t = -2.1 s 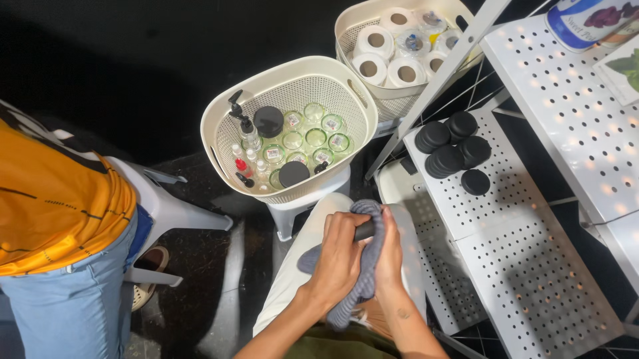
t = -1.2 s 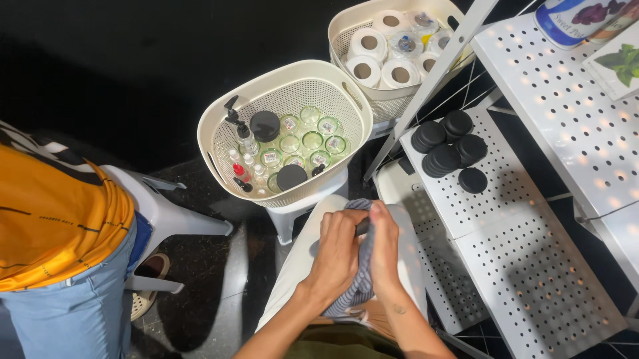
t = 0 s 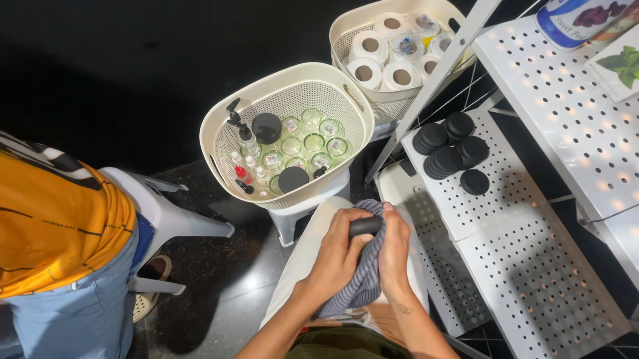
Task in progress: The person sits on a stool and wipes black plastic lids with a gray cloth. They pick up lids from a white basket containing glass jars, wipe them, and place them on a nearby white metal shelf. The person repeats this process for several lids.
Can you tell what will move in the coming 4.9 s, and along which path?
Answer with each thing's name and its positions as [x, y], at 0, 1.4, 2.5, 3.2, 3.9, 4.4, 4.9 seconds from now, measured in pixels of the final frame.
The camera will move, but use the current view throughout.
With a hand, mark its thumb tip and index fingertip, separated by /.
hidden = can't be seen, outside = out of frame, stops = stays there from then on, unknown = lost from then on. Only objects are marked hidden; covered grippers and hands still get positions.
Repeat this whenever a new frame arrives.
gray striped cloth: [361, 271] [358, 260] [358, 270] [351, 283] [360, 264] [349, 275] [339, 291]
round black plastic lid: [365, 225] [355, 217] [355, 221] [344, 241] [351, 219] [336, 231] [330, 237]
left hand: [367, 238]/[368, 223] [350, 227]/[356, 219] [365, 227]/[367, 218] [335, 218]/[353, 200] [337, 215]/[348, 198] [323, 210]/[363, 200] [322, 214]/[366, 206]
right hand: [388, 212]/[384, 228] [383, 231]/[385, 207] [380, 221]/[367, 201] [347, 231]/[339, 209] [384, 212]/[373, 195] [366, 237]/[358, 213] [347, 244]/[335, 220]

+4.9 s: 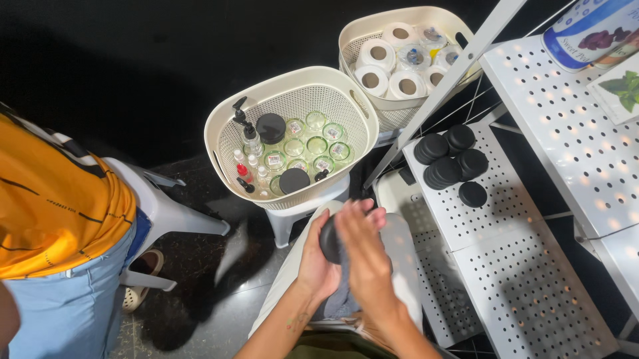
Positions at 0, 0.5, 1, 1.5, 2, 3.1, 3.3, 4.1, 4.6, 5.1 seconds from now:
gray striped cloth: [341, 294] [347, 261] [335, 261] [361, 255] [359, 260] [370, 264] [366, 254] [376, 266] [382, 264] [371, 263]
round black plastic lid: [333, 239] [333, 237] [341, 223] [342, 227] [357, 225] [370, 230] [361, 231] [375, 232] [382, 229] [369, 222]
left hand: [327, 216]/[370, 210] [329, 218]/[364, 208] [329, 215]/[364, 207] [348, 231]/[349, 223] [361, 237]/[360, 225] [369, 243]/[369, 226] [362, 243]/[368, 230] [376, 244]/[374, 227] [383, 243]/[380, 224] [370, 236]/[368, 217]
right hand: [351, 247]/[340, 223] [351, 232]/[358, 231] [334, 246]/[340, 241] [399, 213]/[400, 212] [379, 213]/[365, 218] [390, 218]/[382, 222] [383, 221]/[377, 229] [400, 225]/[388, 225] [403, 218]/[386, 220] [393, 214]/[386, 217]

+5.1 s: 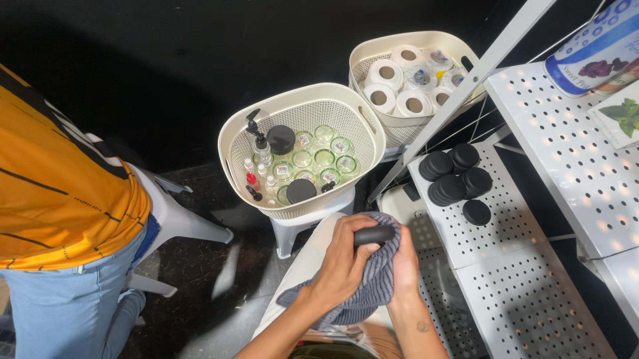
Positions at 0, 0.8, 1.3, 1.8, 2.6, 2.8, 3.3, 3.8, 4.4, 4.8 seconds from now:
gray striped cloth: [373, 277] [371, 274] [366, 274] [351, 273] [336, 278] [343, 283] [350, 291] [338, 285] [348, 296] [334, 296]
round black plastic lid: [373, 235] [375, 233] [369, 228] [335, 231] [335, 235] [325, 239] [339, 240] [343, 230] [335, 235] [364, 240]
left hand: [374, 249]/[373, 230] [374, 245]/[376, 230] [372, 239]/[369, 224] [318, 216]/[346, 201] [319, 220]/[346, 223] [312, 214]/[336, 230] [329, 223]/[349, 212] [330, 223]/[353, 213] [351, 237]/[346, 236] [373, 247]/[366, 230]
right hand: [397, 229]/[389, 231] [394, 221]/[385, 226] [395, 225]/[389, 222] [357, 241]/[357, 233] [334, 263]/[328, 262] [359, 261]/[354, 256] [354, 229]/[349, 230] [340, 250]/[334, 245] [347, 227]/[340, 223] [383, 240]/[366, 240]

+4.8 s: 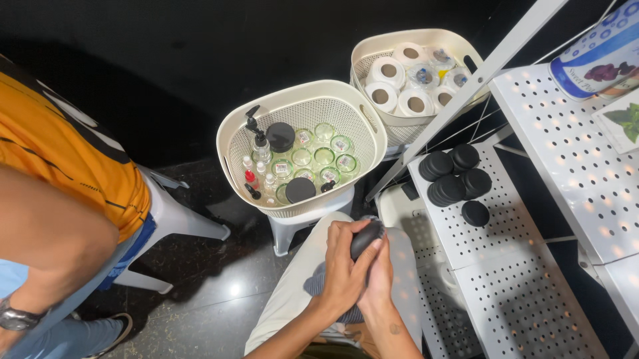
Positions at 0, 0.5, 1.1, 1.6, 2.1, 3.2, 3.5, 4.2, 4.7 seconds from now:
gray striped cloth: [334, 294] [355, 286] [369, 289] [366, 285] [369, 294] [357, 277] [366, 284] [361, 283] [353, 301]
round black plastic lid: [366, 239] [356, 235] [369, 261] [369, 257] [367, 262] [360, 234] [364, 234] [367, 236] [381, 251]
left hand: [376, 247]/[369, 229] [359, 239]/[358, 234] [383, 248]/[360, 263] [374, 238]/[364, 251] [376, 247]/[382, 248] [338, 223]/[352, 239] [347, 220]/[359, 239] [344, 228]/[354, 245] [361, 233]/[376, 245]
right hand: [384, 239]/[367, 239] [381, 229]/[372, 240] [384, 239]/[386, 255] [385, 242]/[377, 233] [384, 249]/[368, 233] [375, 244]/[384, 217] [382, 235]/[381, 210] [387, 266]/[396, 243] [409, 267]/[396, 253]

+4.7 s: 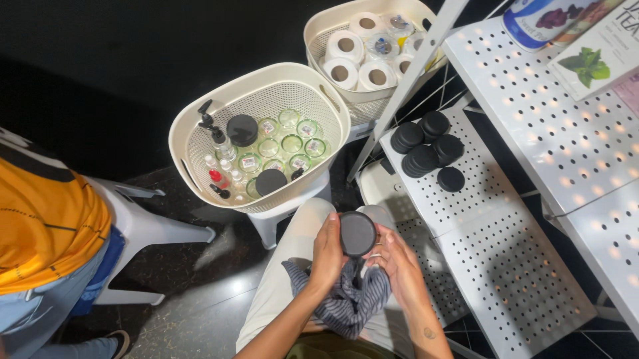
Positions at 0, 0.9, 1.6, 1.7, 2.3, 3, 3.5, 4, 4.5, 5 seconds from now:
gray striped cloth: [344, 299] [344, 299] [344, 299] [344, 299] [344, 299] [344, 299] [344, 299] [344, 299] [337, 297] [345, 285]
round black plastic lid: [355, 233] [452, 194] [457, 180] [456, 180] [453, 172] [453, 178] stops
round black plastic lid: [271, 182] [271, 182] [271, 182] [271, 182] [271, 182] [276, 182] [278, 181] [312, 185] [306, 242] [328, 243]
left hand: [333, 219]/[350, 228] [448, 206]/[444, 182] [463, 194]/[443, 168] [464, 194]/[442, 168] [432, 210]/[434, 200] [273, 177]/[265, 170] [281, 172]/[271, 176] [311, 181]/[314, 161] [290, 225]/[317, 217] [319, 226]/[342, 219]
right hand: [385, 244]/[372, 233] [467, 203]/[463, 199] [470, 183]/[469, 181] [468, 183]/[469, 181] [461, 184]/[468, 182] [276, 169]/[270, 164] [278, 175]/[269, 169] [320, 175]/[317, 163] [328, 277]/[337, 265] [364, 249]/[363, 247]

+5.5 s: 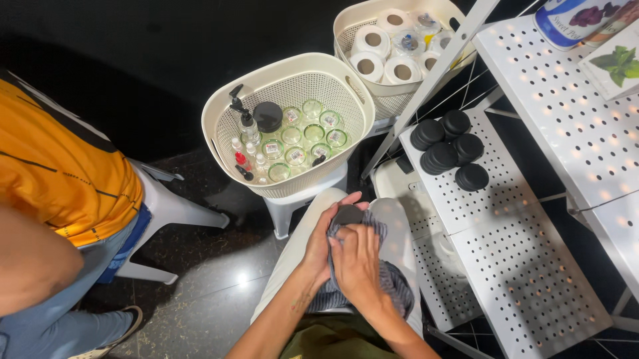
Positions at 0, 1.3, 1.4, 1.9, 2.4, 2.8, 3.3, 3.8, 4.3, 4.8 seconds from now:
gray striped cloth: [384, 274] [353, 259] [368, 249] [365, 247] [374, 247] [366, 260] [367, 263] [353, 263] [358, 263] [360, 259]
left hand: [339, 212]/[358, 199] [335, 205]/[361, 197] [345, 212]/[371, 204] [332, 199]/[347, 197] [336, 204]/[361, 194] [343, 213]/[358, 215] [342, 215]/[361, 210] [341, 212]/[371, 204] [342, 206]/[374, 202] [343, 203]/[374, 198]
right hand: [331, 243]/[339, 244] [361, 232]/[364, 232] [368, 218]/[370, 221] [392, 232]/[390, 233] [361, 218]/[365, 220] [363, 208]/[365, 210] [363, 206]/[365, 208] [352, 217]/[354, 217] stops

